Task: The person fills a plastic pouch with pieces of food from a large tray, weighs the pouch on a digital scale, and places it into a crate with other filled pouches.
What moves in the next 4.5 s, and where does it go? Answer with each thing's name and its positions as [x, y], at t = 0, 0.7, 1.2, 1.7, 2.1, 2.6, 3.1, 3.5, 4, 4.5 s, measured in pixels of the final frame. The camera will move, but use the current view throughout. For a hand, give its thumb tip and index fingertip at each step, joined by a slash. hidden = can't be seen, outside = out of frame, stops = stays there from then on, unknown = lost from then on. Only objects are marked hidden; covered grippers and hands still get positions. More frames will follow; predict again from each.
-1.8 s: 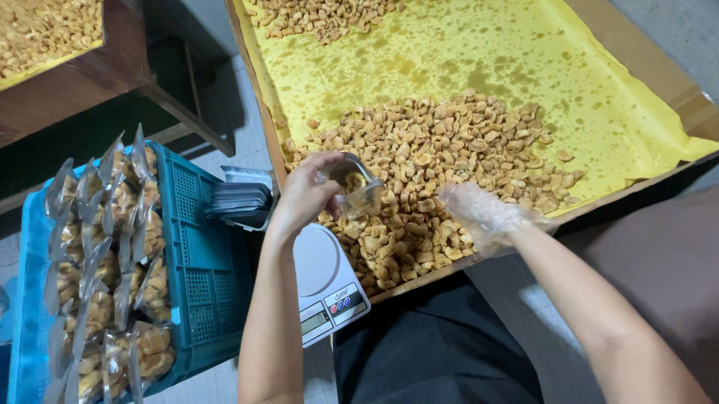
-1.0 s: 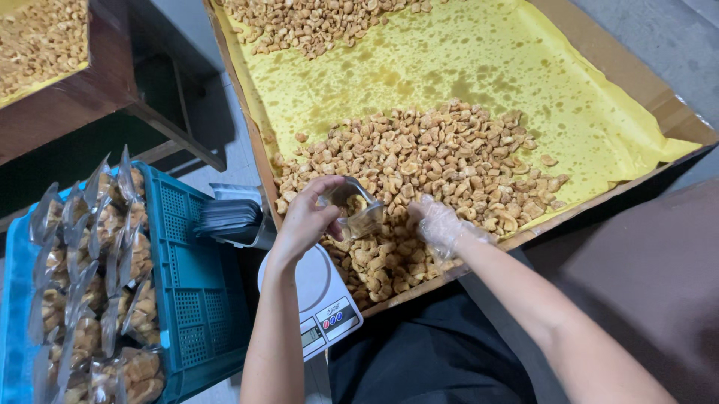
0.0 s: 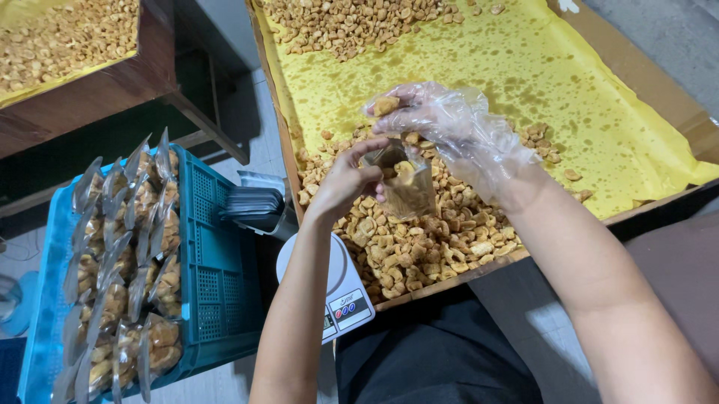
clear stand-up plastic pouch: [404, 182] [401, 185] [369, 203] [377, 203] [387, 191] [397, 192] [378, 196] [351, 211] [279, 261] [270, 264]
handful of golden snack pieces: hidden hidden hidden hidden [435, 129] [380, 146] hidden hidden hidden hidden
left hand: [380, 174]/[388, 143] [373, 174]/[385, 148] [351, 201]/[362, 173] [356, 204]/[369, 172] [365, 186]/[374, 157] [371, 179]/[380, 155] [356, 197]/[372, 165] [320, 212]/[331, 183] [247, 263]/[247, 232] [205, 325]/[210, 321]
right hand: [380, 124]/[372, 111] [385, 143]/[367, 113] [485, 180]/[481, 169] [454, 197]/[459, 199] [417, 155]/[410, 133] [365, 160]/[363, 130] [414, 152]/[402, 125] [396, 202]/[391, 190] [400, 234]/[394, 223] [415, 237]/[411, 226]

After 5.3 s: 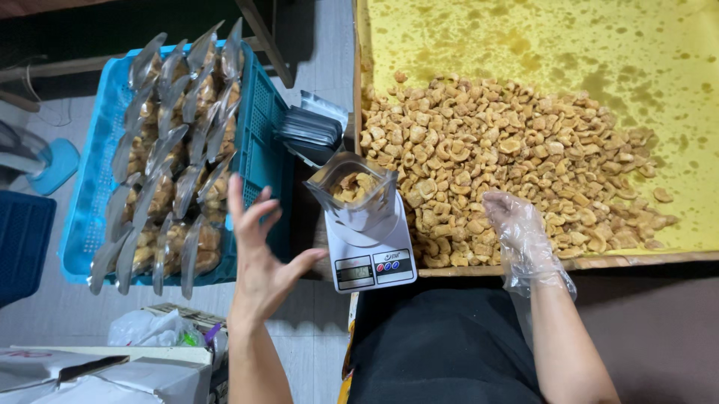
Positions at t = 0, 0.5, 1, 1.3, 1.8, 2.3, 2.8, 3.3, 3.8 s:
clear stand-up plastic pouch: [356, 194] [378, 184] [445, 211] [446, 155] [447, 108] [435, 76] [434, 94] [436, 119] [395, 145]
left hand: [329, 252]/[277, 198] [363, 164]/[353, 160] [436, 148]/[410, 147] [446, 136]/[422, 133] [459, 158]/[407, 62] [450, 147]/[433, 94] [444, 164]/[422, 106] [445, 173]/[430, 126] [408, 191]/[388, 150]
right hand: [488, 210]/[485, 199] [475, 204]/[470, 194] [488, 174]/[472, 146] [505, 190]/[483, 191] [482, 173]/[461, 161] [487, 157]/[454, 142] [487, 157]/[463, 145] [506, 186]/[483, 179] [518, 197]/[510, 196]

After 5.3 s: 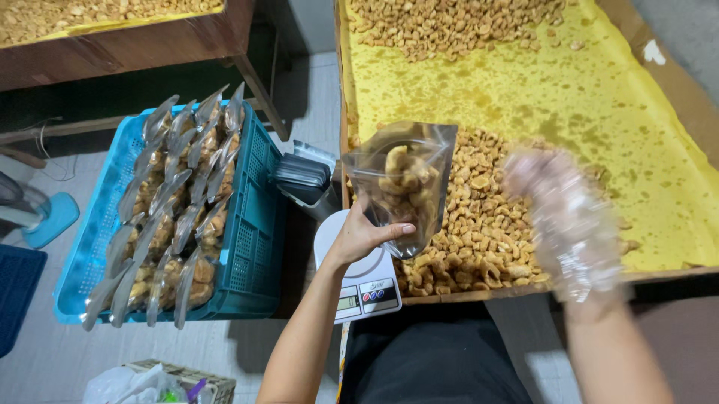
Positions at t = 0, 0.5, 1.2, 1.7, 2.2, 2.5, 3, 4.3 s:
clear stand-up plastic pouch: [404, 185] [418, 173] [413, 185] [388, 186] [373, 255] [391, 333] [385, 328] [286, 305]
left hand: [412, 231]/[394, 183] [393, 194]/[378, 134] [399, 168]/[396, 156] [362, 162]/[383, 142] [354, 201]/[342, 197] [379, 274]/[363, 274] [370, 255]/[366, 239] [239, 287]/[261, 259]
right hand: [522, 186]/[507, 184] [443, 220]/[433, 202] [443, 213]/[426, 204] [420, 219]/[401, 212] [438, 262]/[416, 260] [399, 274]/[382, 259] [396, 253]/[393, 257] [301, 239]/[282, 232]

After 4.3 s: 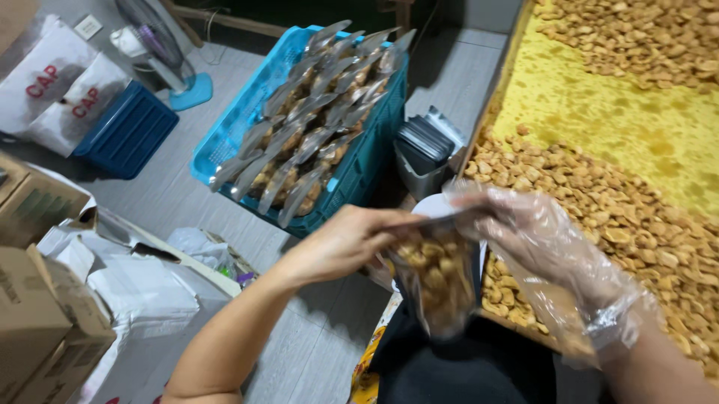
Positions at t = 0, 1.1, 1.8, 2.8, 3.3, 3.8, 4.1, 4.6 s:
clear stand-up plastic pouch: [436, 275] [246, 141] [257, 152] stops
empty silver-backed plastic pouch: hidden hidden hidden [563, 235] [604, 227] [608, 241] [586, 226] [598, 241]
left hand: [394, 235]/[421, 221] [234, 160]/[224, 129] [407, 165]/[407, 168] [560, 268]/[551, 264] [573, 258]/[585, 253] [578, 264]/[603, 257] [562, 251]/[592, 217] [561, 240]/[554, 192]
right hand: [467, 221]/[449, 206] [291, 131]/[253, 117] [506, 187]/[502, 178] [584, 262]/[565, 258] [593, 255]/[585, 259] [602, 264]/[595, 265] [607, 242]/[596, 246] [613, 256]/[617, 239]

